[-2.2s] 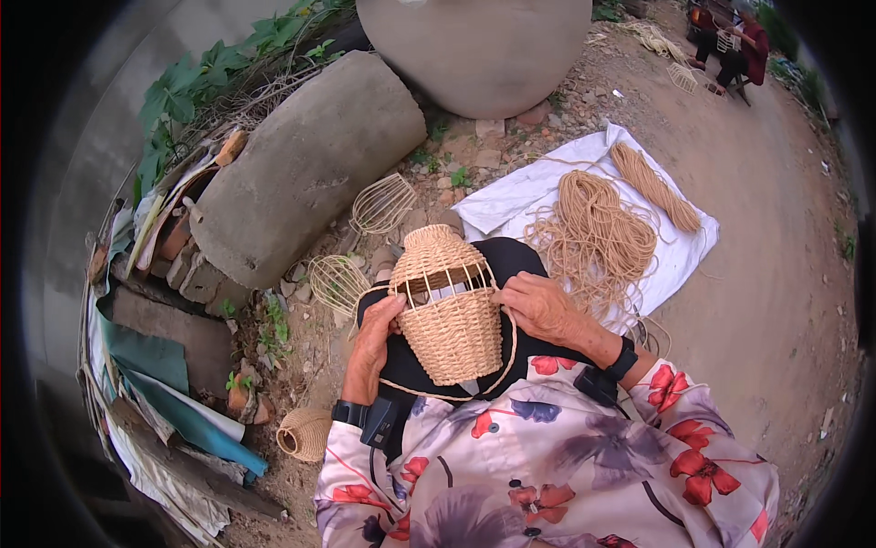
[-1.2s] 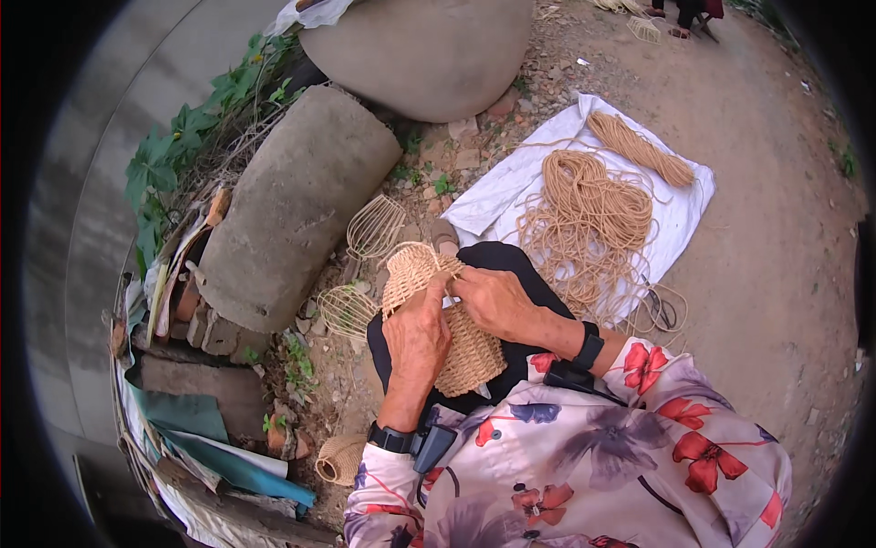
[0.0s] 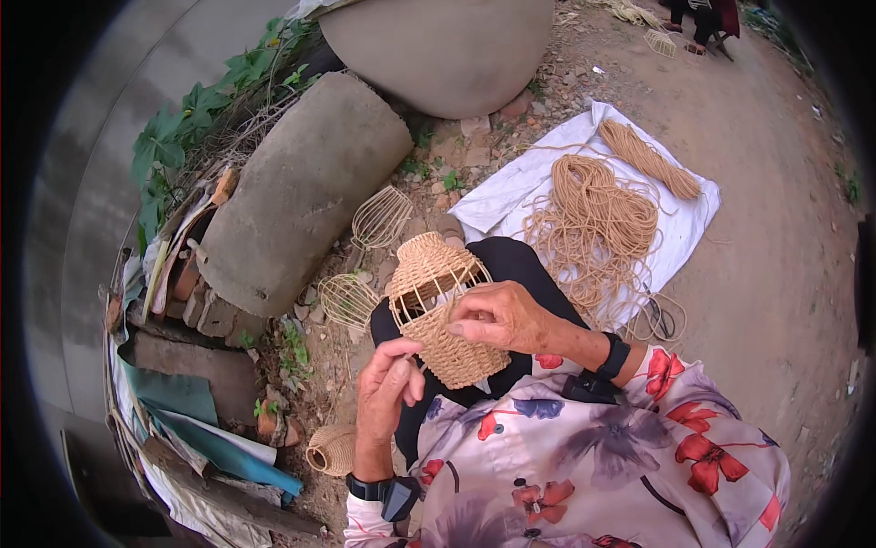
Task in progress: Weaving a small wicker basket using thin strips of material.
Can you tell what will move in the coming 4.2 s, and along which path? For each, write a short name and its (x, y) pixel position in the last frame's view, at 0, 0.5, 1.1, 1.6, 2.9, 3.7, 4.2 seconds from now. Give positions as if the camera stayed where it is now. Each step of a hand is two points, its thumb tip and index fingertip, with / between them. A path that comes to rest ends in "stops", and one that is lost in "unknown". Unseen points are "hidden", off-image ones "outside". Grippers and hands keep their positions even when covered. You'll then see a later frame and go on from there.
partly woven wicker basket: (446, 310) (436, 312) (443, 314) (431, 322) (450, 309) (446, 318) (440, 321)
thin tan weaving strand: (435, 333) (510, 358) (473, 347) (397, 305) (390, 332) (379, 314) (432, 310)
left hand: (401, 361)/(415, 346) (461, 363)/(468, 348) (422, 310)/(421, 303) (385, 320)/(393, 317) (367, 338)/(364, 327) (434, 316)/(434, 314) (417, 323)/(421, 323)
right hand: (465, 323)/(459, 316) (464, 284)/(451, 271) (465, 297)/(464, 291) (423, 308)/(411, 300) (486, 269)/(477, 265) (486, 267)/(481, 261) (451, 295)/(440, 283)

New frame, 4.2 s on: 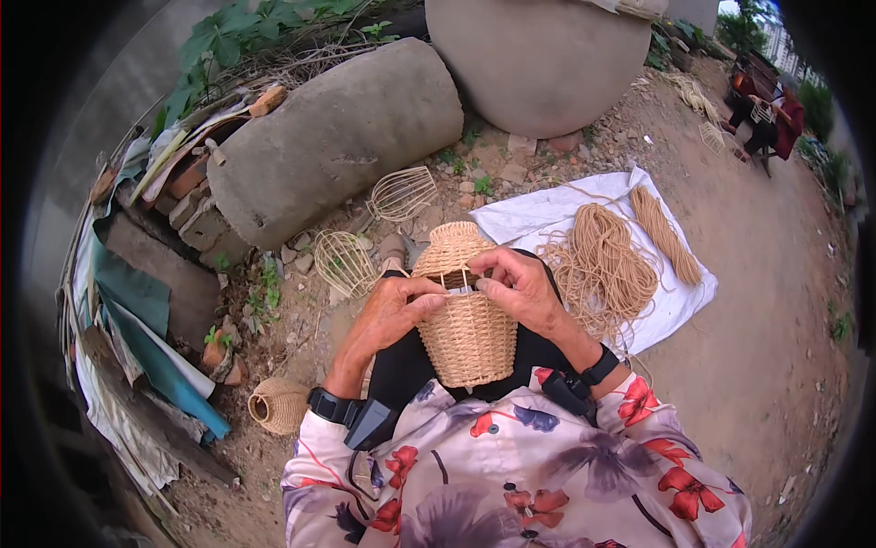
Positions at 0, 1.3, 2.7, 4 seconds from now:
thin tan weaving strand: (460, 292) (479, 289) (433, 304) (499, 352)
left hand: (441, 299)/(441, 301) (441, 291)/(448, 274) (402, 300)/(409, 282) (414, 309)/(411, 309)
right hand: (485, 284)/(478, 268) (505, 289)/(512, 289) (508, 274)/(509, 267) (521, 299)/(508, 293)

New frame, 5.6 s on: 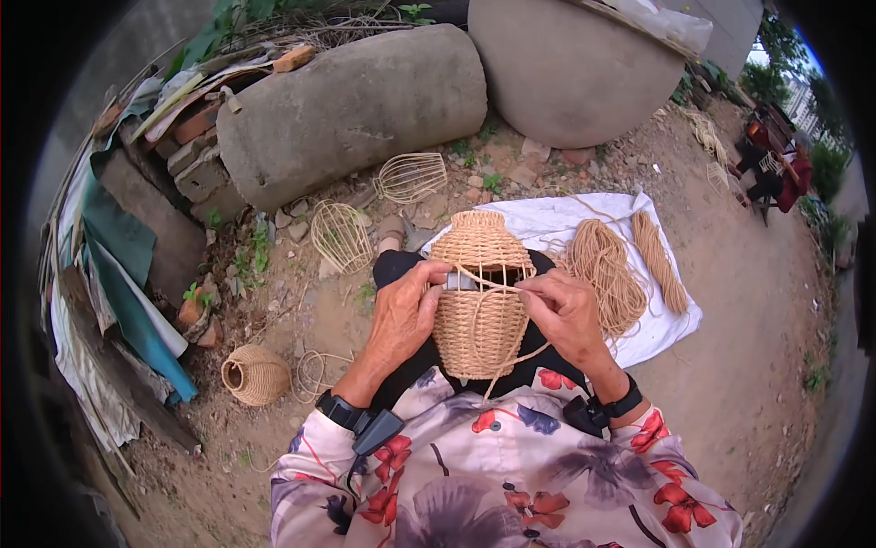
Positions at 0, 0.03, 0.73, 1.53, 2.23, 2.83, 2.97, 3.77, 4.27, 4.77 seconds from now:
thin tan weaving strand: (490, 286) (490, 287) (478, 305) (426, 272) (447, 275) (384, 304) (397, 301) (529, 340) (563, 273) (538, 296)
left hand: (435, 293)/(442, 274) (434, 288)/(443, 269) (446, 286)/(468, 255) (410, 273)/(404, 237) (437, 284)/(454, 250) (281, 323)/(290, 299) (303, 312)/(311, 292) (429, 284)/(435, 275) (465, 300)/(466, 289) (502, 287)/(522, 270)
right hand: (528, 295)/(525, 285) (531, 298)/(527, 289) (510, 293)/(507, 290) (448, 286)/(440, 271) (462, 287)/(459, 274) (545, 280)/(547, 279) (545, 281)/(544, 278) (558, 314)/(548, 298) (566, 287)/(555, 274) (563, 311)/(560, 299)

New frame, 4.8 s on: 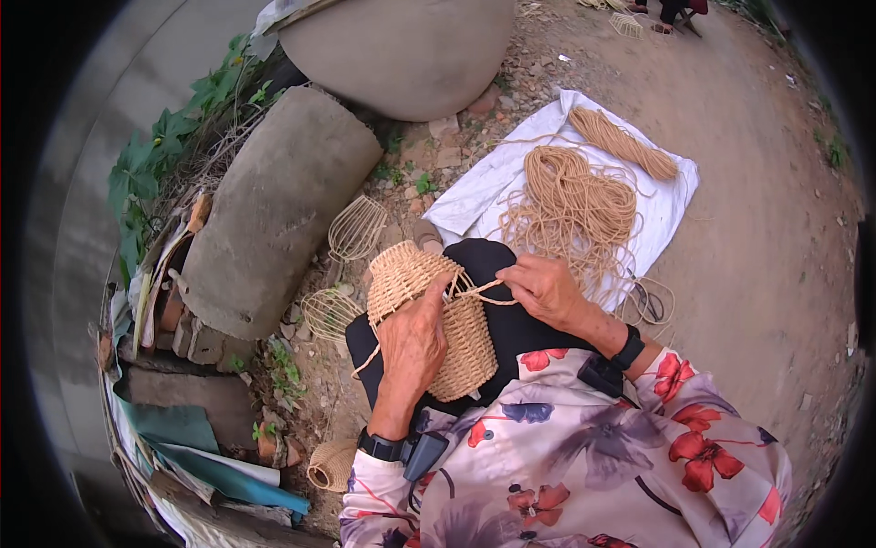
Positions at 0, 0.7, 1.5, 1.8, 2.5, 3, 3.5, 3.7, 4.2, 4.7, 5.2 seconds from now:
thin tan weaving strand: (482, 289) (470, 300) (427, 310) (410, 307) (400, 331) (392, 337) (442, 319) (452, 316) (469, 323) (490, 317) (397, 356)
left hand: (437, 308)/(444, 282) (415, 311)/(423, 283) (386, 331)/(387, 301) (400, 325)/(405, 292) (377, 359)/(382, 346) (371, 355)/(378, 345) (372, 348)/(377, 341) (380, 345)/(382, 338) (377, 342)/(374, 328) (381, 349)/(385, 350) (383, 367)/(388, 363)
right hand: (515, 286)/(505, 278) (476, 293)/(467, 289) (446, 314)/(446, 308) (429, 319)/(429, 313) (471, 286)/(460, 281) (482, 249)/(479, 253) (471, 295)/(446, 295) (452, 289)/(438, 285) (453, 287)/(443, 274) (470, 279)/(467, 273) (498, 276)/(497, 272)

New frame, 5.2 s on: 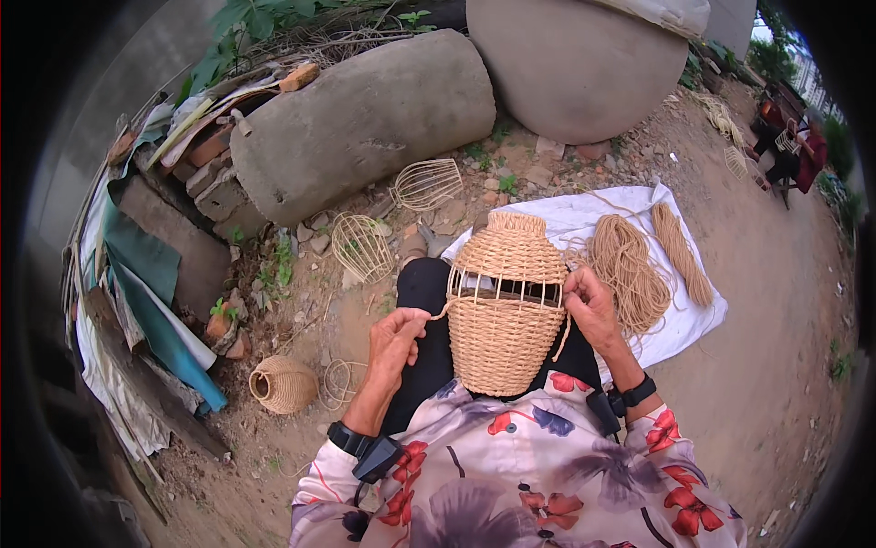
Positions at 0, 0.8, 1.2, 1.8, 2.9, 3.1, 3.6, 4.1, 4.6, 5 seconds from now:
thin tan weaving strand: (438, 315) (431, 249) (449, 255) (430, 284) (422, 271) (423, 271) (401, 287) (399, 233) (430, 230) (423, 298)
left hand: (418, 317)/(422, 316) (458, 281)/(452, 274) (443, 285)/(439, 265) (420, 293)/(414, 309) (448, 281)/(469, 289) (444, 280)/(464, 283) (396, 279)/(399, 266) (425, 231)/(423, 220) (460, 279)/(446, 235) (453, 281)/(435, 256)
right hand: (565, 297)/(567, 293) (565, 297)/(567, 295) (557, 292)/(559, 290) (560, 291)/(561, 288) (548, 278)/(532, 275) (551, 288)/(537, 282) (511, 307)/(495, 286) (471, 321)/(465, 291) (467, 316)/(471, 300) (484, 302)/(474, 292)

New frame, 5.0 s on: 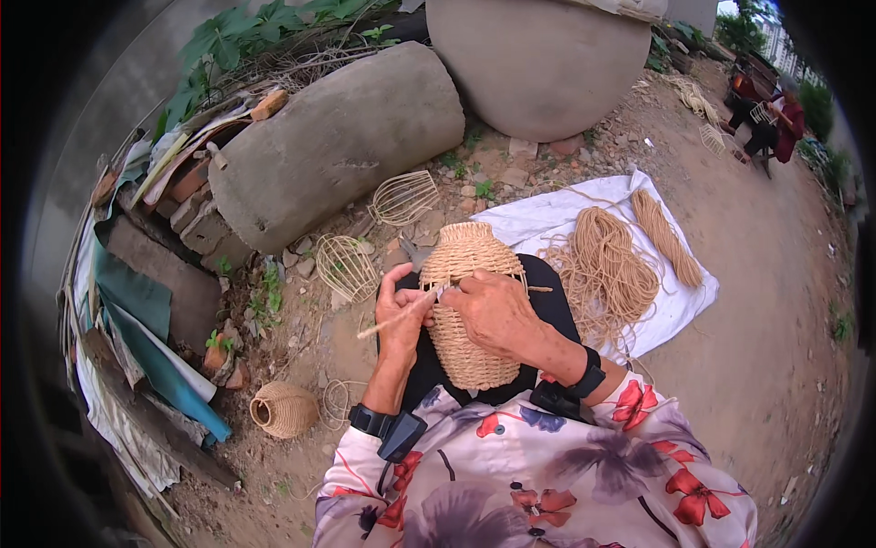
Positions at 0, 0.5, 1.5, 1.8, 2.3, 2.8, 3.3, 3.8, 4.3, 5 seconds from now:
partly woven wicker basket: (474, 306) (470, 307) (473, 309) (476, 309) (479, 307) (469, 314) (470, 323) (477, 312) stops
thin tan weaving strand: (404, 312) (410, 277) (427, 280) (429, 304) (408, 299) (425, 313) (421, 301) (418, 288) (431, 297) (436, 303)
left hand: (431, 293)/(412, 270) (408, 289)/(408, 291) (436, 294)/(426, 272) (405, 294)/(402, 285) (389, 290)/(384, 278) (421, 295)/(416, 288) (396, 295)/(404, 282) (396, 307)/(400, 296) (417, 298)/(414, 296) (416, 306)/(413, 313)
right hand: (462, 311)/(452, 302) (496, 296)/(481, 292) (525, 304)/(510, 297) (525, 302)/(510, 295) (541, 269)/(531, 263) (529, 268)/(520, 267) (519, 258)/(494, 263) (528, 278)/(523, 275) (536, 291)/(537, 293) (486, 235)/(491, 247)

